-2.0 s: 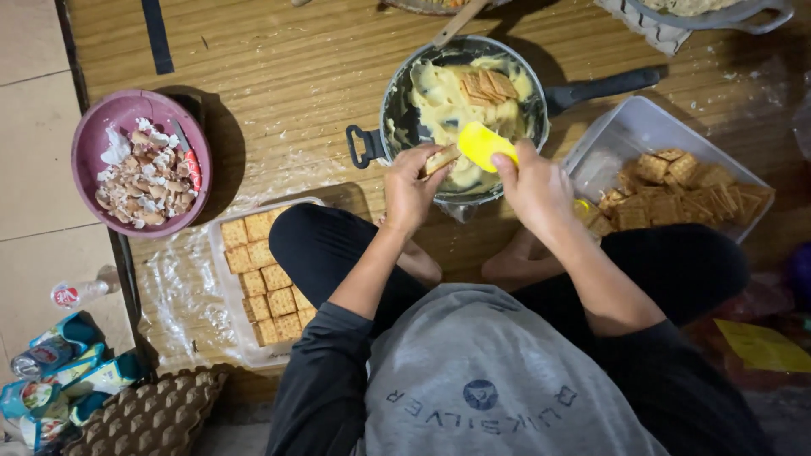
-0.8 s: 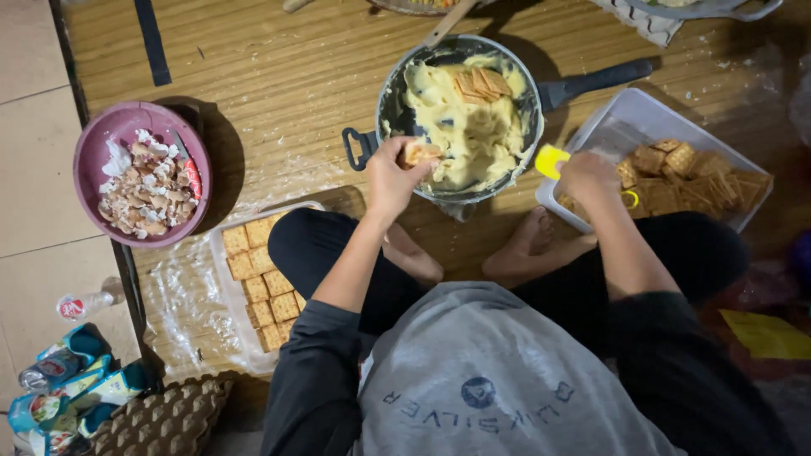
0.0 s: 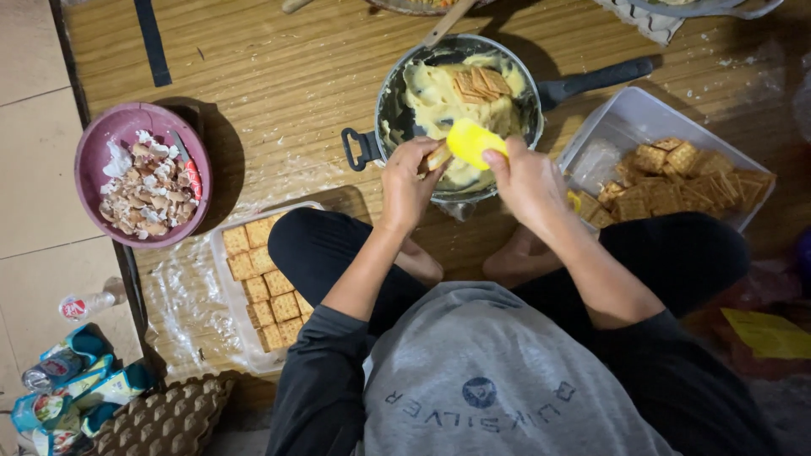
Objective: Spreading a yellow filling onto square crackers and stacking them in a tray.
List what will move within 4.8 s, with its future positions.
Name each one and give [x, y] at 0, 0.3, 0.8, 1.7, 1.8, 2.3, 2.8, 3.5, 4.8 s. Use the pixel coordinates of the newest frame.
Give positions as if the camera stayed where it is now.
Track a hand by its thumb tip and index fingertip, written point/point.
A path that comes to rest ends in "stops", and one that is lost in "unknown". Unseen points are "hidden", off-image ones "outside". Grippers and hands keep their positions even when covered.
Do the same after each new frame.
yellow spatula: [487, 151] [533, 145] [566, 153] [486, 141] [509, 147] [502, 158] [510, 168] [501, 164] [532, 222]
filled cracker sandwich: [438, 156] [434, 153] [407, 163] [409, 165] [362, 172] [294, 299] [259, 304] [248, 290] [248, 290]
left hand: [450, 163]/[439, 147] [450, 162]/[432, 144] [390, 145]/[412, 147] [411, 173]/[398, 155] [364, 181]/[343, 169] [282, 299]/[280, 303] [247, 298]/[258, 301] [224, 284]/[239, 284] [503, 68]/[505, 71]
right hand: [483, 157]/[501, 164] [534, 147]/[546, 158] [566, 151]/[585, 160] [488, 149]/[505, 156] [511, 146]/[530, 157] [500, 158]/[527, 163] [508, 169]/[535, 170] [505, 164]/[523, 163] [540, 232]/[546, 224]

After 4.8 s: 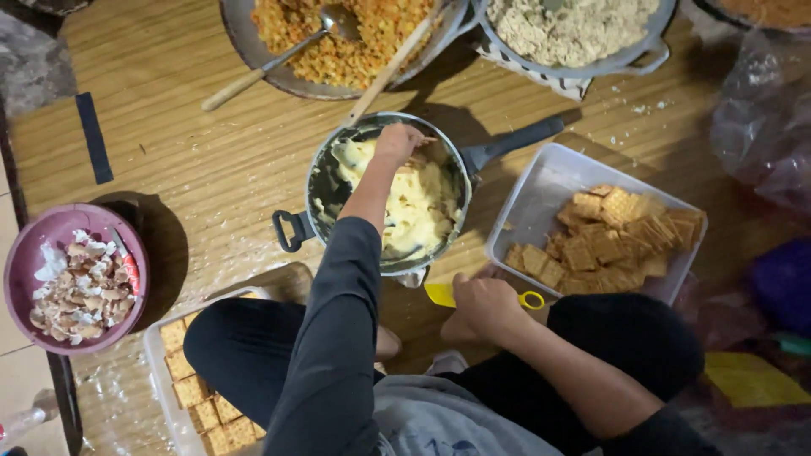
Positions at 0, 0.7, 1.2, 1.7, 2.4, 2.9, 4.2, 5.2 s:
yellow spatula: [451, 295] [433, 279] [427, 252] [461, 202] [405, 219] [426, 237] [375, 196] [377, 233]
square cracker: [423, 141] [412, 119] [328, 209] [236, 254] [247, 252] [240, 250] [295, 228] [324, 238]
left hand: [418, 141]/[421, 144] [407, 119]/[401, 125] [314, 208]/[314, 207] [233, 266]/[230, 267] [249, 264]/[240, 258] [242, 262]/[236, 257] [301, 242]/[292, 227] [303, 244]/[311, 237]
right hand: [459, 306]/[466, 295] [448, 279]/[448, 274] [435, 256]/[443, 255] [470, 195]/[479, 197] [415, 220]/[423, 220] [432, 238]/[444, 236] [373, 204]/[391, 200] [387, 239]/[382, 232]

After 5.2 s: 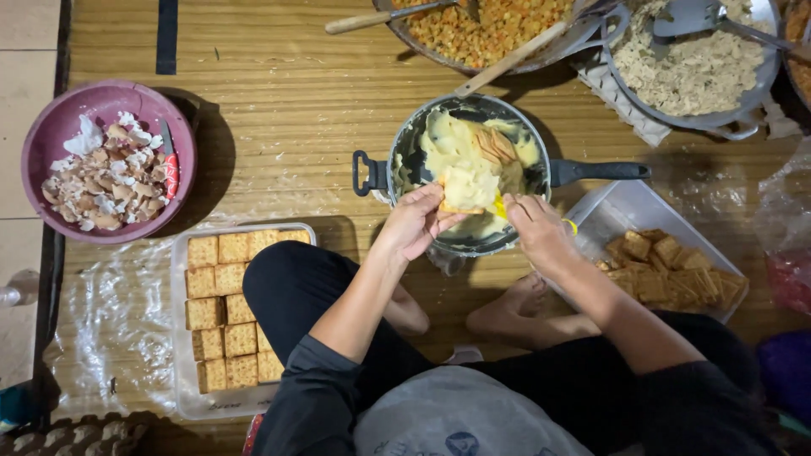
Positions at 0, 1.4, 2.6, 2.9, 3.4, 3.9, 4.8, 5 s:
yellow spatula: [504, 206] [494, 196] [489, 197] [509, 200] [530, 177] [514, 193] [506, 198] [505, 199]
left hand: [442, 192]/[451, 188] [444, 200]/[457, 189] [435, 189]/[447, 177] [439, 194]/[451, 180] [431, 187]/[443, 171] [438, 192]/[452, 178] [441, 200]/[453, 188] [437, 194]/[450, 182]
right hand: [514, 214]/[509, 207] [505, 193]/[515, 206] [503, 197]/[496, 186] [523, 204]/[517, 194] [536, 180]/[531, 193] [515, 193]/[525, 208] [524, 206]/[519, 193] [514, 203]/[513, 194]

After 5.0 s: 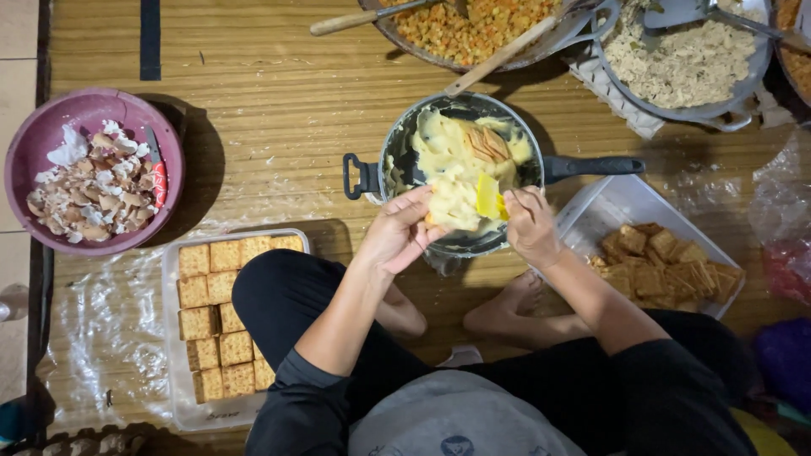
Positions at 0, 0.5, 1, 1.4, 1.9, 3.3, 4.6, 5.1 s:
yellow spatula: [498, 203] [479, 220] stops
square cracker: [452, 206] [396, 171] [402, 169] [412, 170] [415, 174] [445, 193] [466, 208] [468, 208]
square cracker: hidden [493, 144] [488, 141] [494, 142] [501, 139] [470, 190] [471, 210] [473, 210]
left hand: [429, 200]/[442, 187] [369, 175]/[380, 159] [373, 176]/[382, 159] [383, 179]/[394, 163] [388, 180]/[398, 166] [461, 204]/[448, 180] [474, 212]/[464, 196] [477, 216]/[464, 198]
right hand: [508, 205]/[506, 196] [498, 190]/[493, 187] [486, 144]/[497, 151] [498, 156]/[498, 152] [508, 142]/[507, 142] [475, 210]/[500, 186] [474, 218]/[486, 194] [473, 218]/[484, 200]

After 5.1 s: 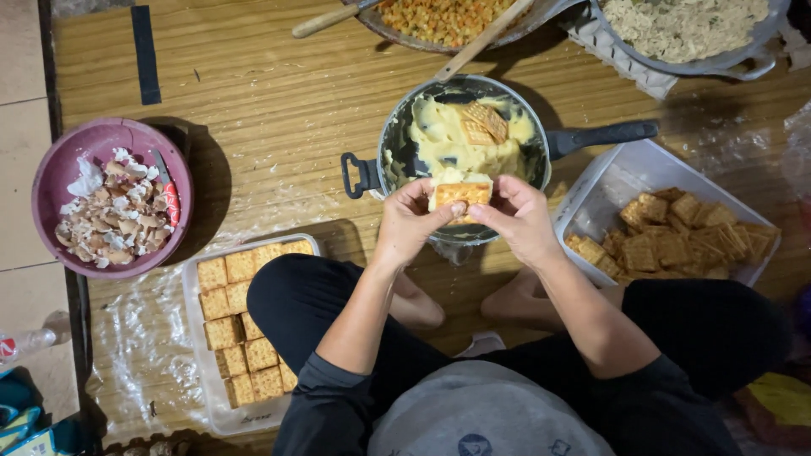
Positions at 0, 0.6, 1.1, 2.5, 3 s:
yellow spatula: [486, 209] [486, 209] hidden [470, 208] [497, 222]
square cracker: [460, 199] [461, 202] [459, 202] [425, 192] [428, 184]
square cracker: [463, 201] [462, 205] [461, 205] [428, 195] [430, 186]
left hand: [468, 207]/[454, 189] [470, 207]/[456, 194] [467, 205]/[455, 191] [442, 189]/[430, 187] [446, 185]/[428, 177]
right hand: [466, 208]/[476, 189] [468, 211]/[479, 194] [465, 211]/[475, 192] [486, 216]/[486, 204] [500, 230]/[495, 213]

